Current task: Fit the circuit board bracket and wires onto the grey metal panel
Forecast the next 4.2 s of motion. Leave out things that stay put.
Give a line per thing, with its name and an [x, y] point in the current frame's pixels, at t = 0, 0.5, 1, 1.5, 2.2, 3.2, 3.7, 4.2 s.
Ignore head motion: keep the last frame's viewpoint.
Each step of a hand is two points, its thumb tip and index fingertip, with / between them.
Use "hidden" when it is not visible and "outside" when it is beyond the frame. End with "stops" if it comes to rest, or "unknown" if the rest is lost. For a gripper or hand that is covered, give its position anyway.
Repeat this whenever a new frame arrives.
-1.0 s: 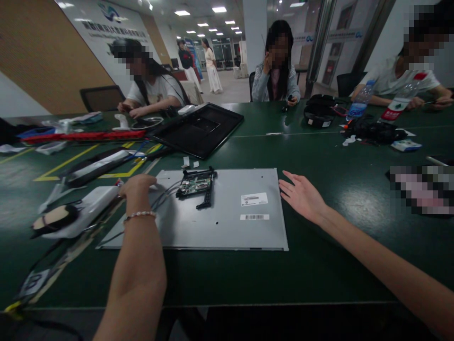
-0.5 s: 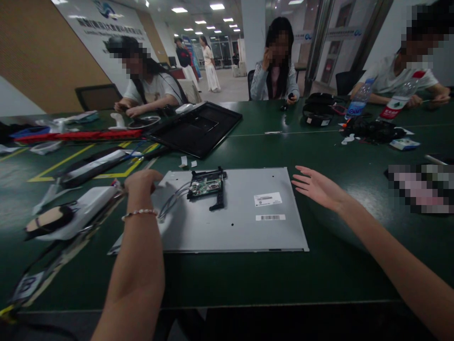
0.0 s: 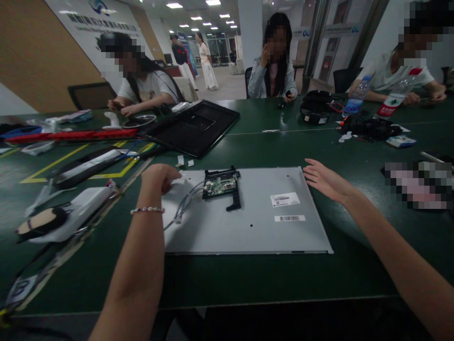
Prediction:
grey metal panel: [238, 210] [266, 206] [272, 206] [277, 205] [278, 204] [278, 204] [279, 203] [280, 208]
black circuit board bracket with wires: [221, 185] [221, 185] [221, 185] [221, 185] [262, 180] [282, 196] [282, 200] [282, 200]
left hand: [184, 177]/[171, 188] [210, 177]/[200, 188] unknown
right hand: [307, 168]/[305, 159] [324, 162]/[325, 153] [329, 160]/[332, 150] [322, 166]/[328, 154] [316, 175]/[317, 166] [316, 176]/[317, 166] [331, 164]/[327, 159] [330, 164]/[326, 159]

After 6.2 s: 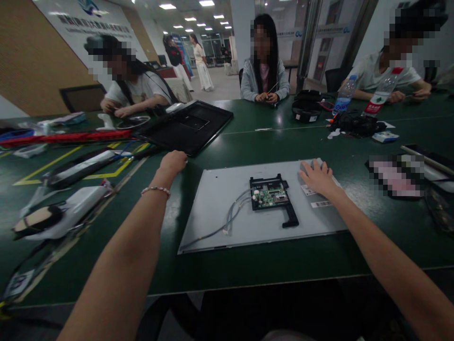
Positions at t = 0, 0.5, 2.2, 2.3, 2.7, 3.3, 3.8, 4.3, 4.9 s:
short grey tape piece: hidden [205, 157] [270, 178] stops
long grey tape strip: [174, 160] [174, 160] [174, 160] [174, 160] [174, 160] [184, 151] [265, 184] [247, 194] [233, 210]

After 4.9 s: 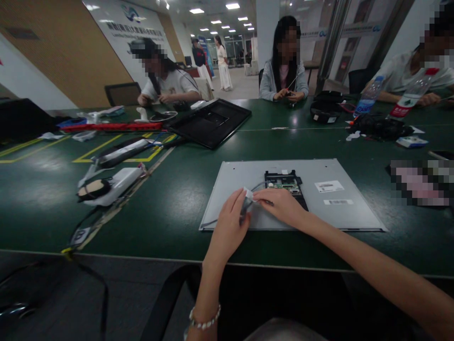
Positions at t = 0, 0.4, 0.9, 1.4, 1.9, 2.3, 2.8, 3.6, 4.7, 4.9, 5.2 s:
grey metal panel: [285, 196] [285, 196] [285, 196] [285, 196] [280, 195] [261, 194] [221, 191] [203, 188] [202, 184] stops
black circuit board bracket with wires: [284, 185] [284, 185] [284, 185] [284, 185] [284, 185] [284, 185] [284, 185] [204, 181] [196, 164] stops
long grey tape strip: [249, 194] [245, 195] [246, 195] [249, 201] [246, 202] [246, 202] [246, 202] [246, 202] hidden hidden [167, 161]
left hand: [247, 212]/[249, 192] [249, 215]/[254, 201] [252, 209]/[253, 199] [253, 209]/[249, 196] [243, 203]/[237, 190] [241, 207]/[237, 194] [240, 207]/[238, 194] [218, 205]/[209, 179] [185, 180]/[179, 167] [174, 187]/[172, 181] [164, 162]/[163, 160]
right hand: [261, 202]/[251, 203] [256, 219]/[251, 211] [262, 254]/[255, 219] [347, 197]/[344, 178] [340, 206]/[332, 187] [314, 206]/[305, 186] [264, 201]/[263, 186] [240, 199]/[243, 184] stops

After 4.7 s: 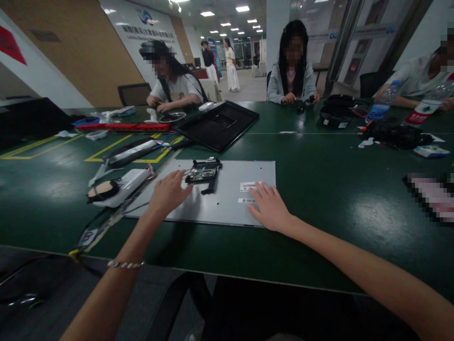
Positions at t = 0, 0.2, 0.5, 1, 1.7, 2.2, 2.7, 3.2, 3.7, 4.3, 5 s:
grey metal panel: [211, 192] [211, 192] [211, 192] [211, 192] [211, 192] [211, 192] [222, 194] [235, 196] [247, 197] [256, 198] [279, 197]
long grey tape strip: hidden hidden [176, 164] [202, 152] stops
left hand: [193, 184]/[188, 170] [182, 190]/[180, 183] [173, 165]/[172, 163] [203, 158]/[206, 158] [209, 160]/[212, 153] [178, 166]/[169, 160] [168, 169]/[167, 169] [176, 166]/[175, 166] [191, 167]/[190, 167] [194, 166]/[197, 165] [222, 169]/[220, 163]
right hand: [248, 205]/[250, 189] [248, 205]/[250, 189] [248, 205]/[250, 189] [247, 204]/[249, 188] [247, 204]/[249, 188] [255, 210]/[254, 192] [293, 169]/[285, 166] [312, 169]/[306, 166] [335, 171]/[326, 168] [353, 168]/[336, 165] [360, 171]/[358, 167]

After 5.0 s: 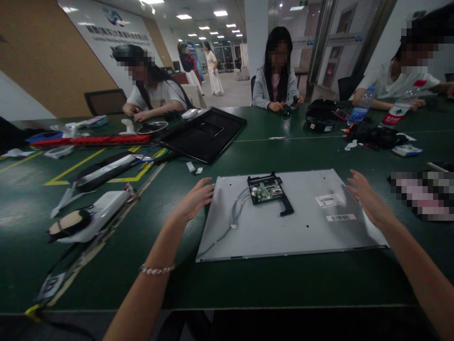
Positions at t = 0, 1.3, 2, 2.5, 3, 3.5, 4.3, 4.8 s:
black circuit board bracket with wires: [266, 190] [272, 190] [290, 203] [290, 203] [290, 202] [291, 202] [291, 202] [295, 202]
short grey tape piece: [199, 170] [199, 170] [199, 170] [199, 170] [202, 169] [216, 169] [242, 169] [293, 181]
left hand: [217, 186]/[213, 179] [264, 206]/[258, 169] [276, 219]/[278, 178] [226, 175]/[226, 162] [200, 173]/[202, 171] [202, 175]/[202, 177] [238, 175]/[240, 179] [289, 186]/[290, 189]
right hand: [355, 178]/[351, 172] [312, 193]/[308, 182] [311, 191]/[307, 177] [298, 213]/[295, 182] [297, 213]/[294, 181] [297, 213]/[294, 182] [298, 213]/[297, 179] [297, 213]/[297, 178]

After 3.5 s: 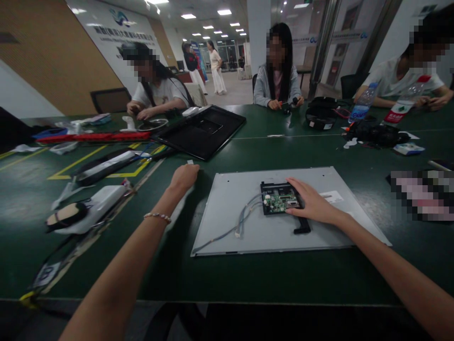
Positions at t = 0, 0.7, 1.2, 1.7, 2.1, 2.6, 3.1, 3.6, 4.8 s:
short grey tape piece: [210, 166] [235, 166] [286, 178] [286, 179] [283, 182] stops
long grey tape strip: [190, 163] [190, 163] [190, 163] [190, 163] [190, 163] [198, 174] [209, 168] [251, 203] [247, 211]
left hand: [195, 172]/[197, 174] [230, 171]/[232, 175] [282, 183]/[283, 186] [284, 184]/[284, 187] [257, 171]/[263, 169] [196, 179]/[195, 170] [207, 175]/[210, 174] [248, 206]/[252, 207] [242, 222]/[252, 211]
right hand: [288, 211]/[286, 179] [289, 210]/[289, 177] [288, 211]/[289, 176] [288, 211]/[289, 175] [290, 205]/[291, 175] [296, 194]/[295, 172] [297, 194]/[294, 173] [261, 209]/[250, 203] [255, 221]/[250, 222]

